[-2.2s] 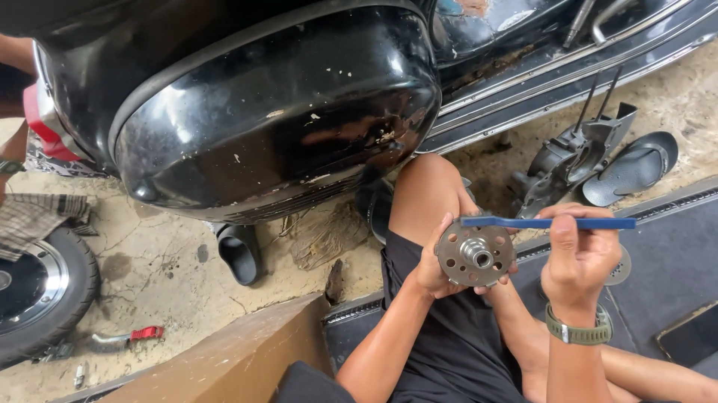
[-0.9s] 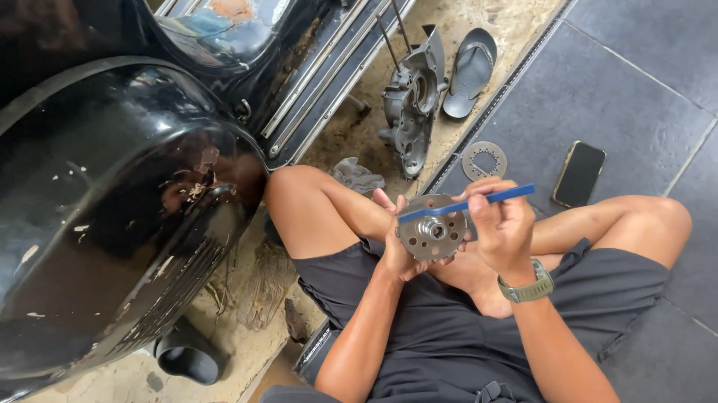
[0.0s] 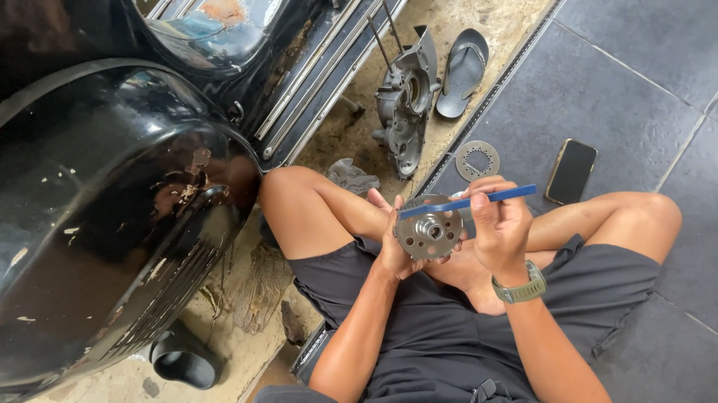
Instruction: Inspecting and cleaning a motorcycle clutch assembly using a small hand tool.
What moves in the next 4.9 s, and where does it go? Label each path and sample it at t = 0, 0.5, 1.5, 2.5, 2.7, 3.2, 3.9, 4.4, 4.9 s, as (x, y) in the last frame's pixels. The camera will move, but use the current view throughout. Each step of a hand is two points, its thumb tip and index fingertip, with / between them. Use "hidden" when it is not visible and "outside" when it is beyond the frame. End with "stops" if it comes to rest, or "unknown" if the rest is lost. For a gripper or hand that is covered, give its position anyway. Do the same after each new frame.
round perforated metal clutch hub: (429, 227) (427, 228) (424, 226) (423, 221) (416, 219) stops
small blue brush: (469, 201) (489, 196) (481, 200) (499, 195) (501, 197) (503, 196) (495, 203) (506, 197) (509, 195)
left hand: (393, 195)/(450, 201) (391, 195)/(448, 209) (388, 194)/(448, 196) (376, 196)/(441, 191) (367, 194)/(436, 186) (370, 198)/(434, 187) (383, 190)/(434, 187) (387, 188)/(435, 186) (378, 196)/(433, 192)
right hand: (473, 194)/(472, 200) (501, 187)/(497, 194) (490, 192)/(485, 205) (516, 184)/(513, 179) (515, 184)/(514, 179) (519, 185)/(516, 179) (505, 190)/(501, 181) (516, 184)/(510, 178) (517, 183)/(512, 181)

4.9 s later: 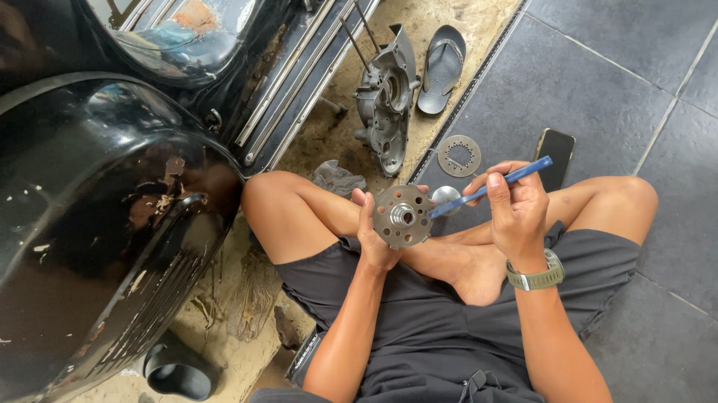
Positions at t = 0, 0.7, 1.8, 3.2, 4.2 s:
small blue brush: (490, 187) (493, 184) (492, 197) (472, 214) (464, 216)
left hand: (364, 195)/(418, 188) (368, 193)/(425, 190) (345, 197)/(407, 178) (381, 209)/(399, 175) (362, 206)/(392, 172)
right hand: (496, 174)/(492, 173) (502, 169)/(496, 167) (493, 189)/(507, 194) (480, 212)/(479, 214) (470, 217)/(470, 217)

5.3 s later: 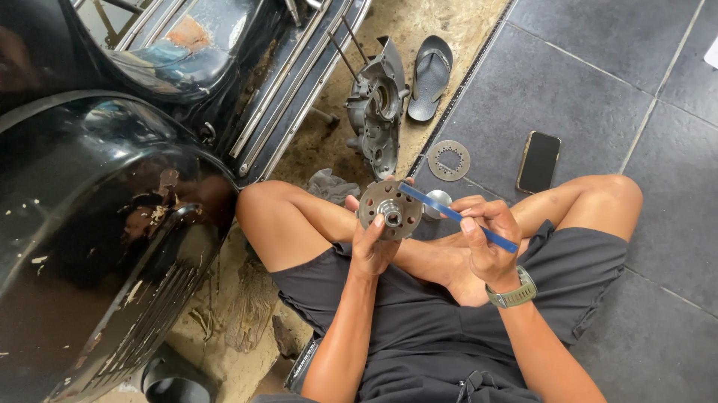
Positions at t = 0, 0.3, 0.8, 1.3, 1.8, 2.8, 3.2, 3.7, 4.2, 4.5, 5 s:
round perforated metal clutch hub: (390, 210) (386, 209) (391, 209) (395, 212) (385, 207) (402, 215) (407, 219) (416, 224) stops
small blue brush: (458, 217) (453, 218) (456, 216) (452, 215) (459, 217) (457, 216) (464, 216) (473, 214) (469, 217) (482, 215) (479, 216)
left hand: (363, 212)/(388, 177) (372, 217)/(383, 176) (389, 220)/(388, 177) (399, 225)/(394, 180) (385, 217)/(381, 174) (406, 227)/(405, 179) (408, 233)/(412, 191) (421, 237)/(427, 203) (419, 239)/(424, 203) (429, 235)/(428, 212) (429, 234)/(435, 220)
right hand: (465, 219)/(464, 219) (460, 219)/(460, 218) (462, 219)/(462, 217) (459, 218)/(459, 217) (465, 215)/(464, 215) (463, 213)/(461, 215) (471, 213)/(469, 215) (480, 212)/(476, 213) (472, 216)/(469, 216) (488, 212)/(484, 213) (486, 216)/(480, 215)

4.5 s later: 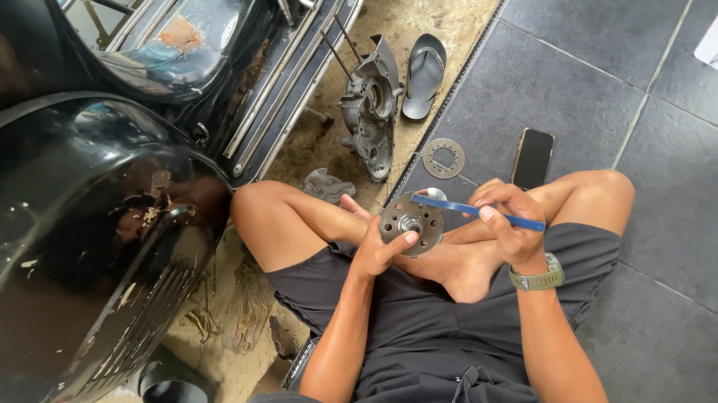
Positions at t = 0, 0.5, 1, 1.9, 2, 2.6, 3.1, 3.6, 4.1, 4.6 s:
small blue brush: (478, 212) (475, 213) (473, 214) (481, 219) (480, 212) (481, 222) (482, 224) (480, 224) (453, 235) (450, 237)
left hand: (425, 233)/(424, 209) (425, 231)/(432, 218) (422, 237)/(428, 207) (405, 224)/(411, 191) (401, 221)/(407, 186) (401, 219)/(409, 188) (401, 222)/(411, 188) (366, 202)/(413, 180) (358, 199)/(415, 182) (351, 199)/(412, 184)
right hand: (484, 209)/(480, 210) (482, 213)/(476, 212) (477, 212)/(472, 213) (486, 213)/(482, 217) (487, 209)/(483, 212) (486, 215)/(481, 220) (486, 217)/(481, 222) (483, 217)/(477, 222) (455, 230)/(453, 233) (454, 233)/(452, 236)

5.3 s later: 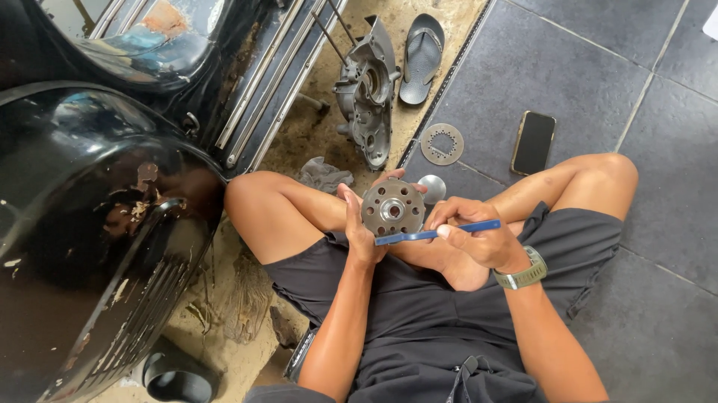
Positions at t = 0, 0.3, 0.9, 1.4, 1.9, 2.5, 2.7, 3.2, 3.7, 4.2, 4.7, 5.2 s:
round perforated metal clutch hub: (393, 209) (392, 208) (389, 207) (379, 202) (375, 198) (387, 201) (384, 201) (379, 198) (385, 199) (388, 201) (383, 198) (390, 201)
small blue brush: (438, 233) (448, 227) (441, 224) (458, 214) (476, 207) (443, 218) (437, 222) (442, 222) (429, 229) (428, 230) (438, 227) (429, 229)
left hand: (340, 192)/(400, 168) (340, 191)/(398, 167) (334, 193)/(389, 166) (330, 190)/(372, 161) (330, 189)/(364, 159) (336, 188)/(382, 159) (335, 189)/(376, 161) (330, 187)/(371, 158) (334, 188)/(377, 158) (336, 191)/(380, 160) (333, 190)/(373, 158) (337, 189)/(384, 162)
right hand: (442, 229)/(438, 232) (450, 222)/(447, 225) (444, 220)/(440, 221) (466, 210)/(460, 211) (482, 203)/(472, 204) (449, 214)/(438, 215) (439, 223)/(432, 222) (441, 223)/(434, 222) (429, 229)/(424, 225) (428, 230)/(423, 227) (434, 227)/(430, 225) (428, 230)/(424, 227)

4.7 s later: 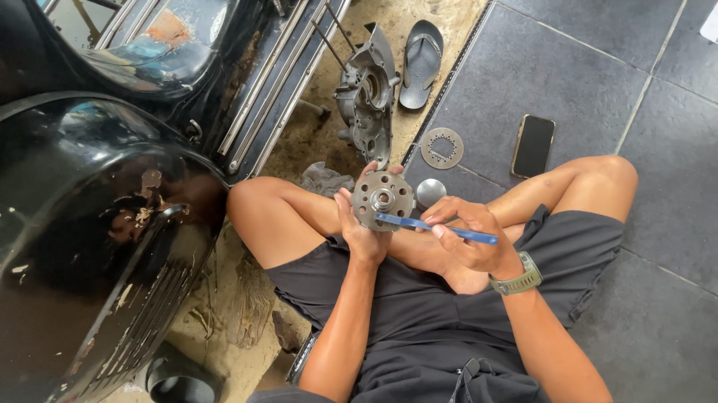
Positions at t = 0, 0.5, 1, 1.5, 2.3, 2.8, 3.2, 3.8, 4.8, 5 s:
small blue brush: (436, 228) (428, 230) (429, 230) (433, 231) (428, 232) (423, 231) (424, 231) (423, 232) (427, 236) (419, 233)
left hand: (332, 193)/(372, 161) (337, 191)/(383, 164) stops
right hand: (433, 228)/(428, 226) (427, 231)/(423, 228) (427, 230)/(426, 229) (429, 229)/(431, 230) (423, 231)/(424, 231) (419, 229)/(421, 230) (419, 229)/(423, 230) (418, 230)/(421, 229) (422, 234)/(421, 234) (414, 233)/(415, 230)

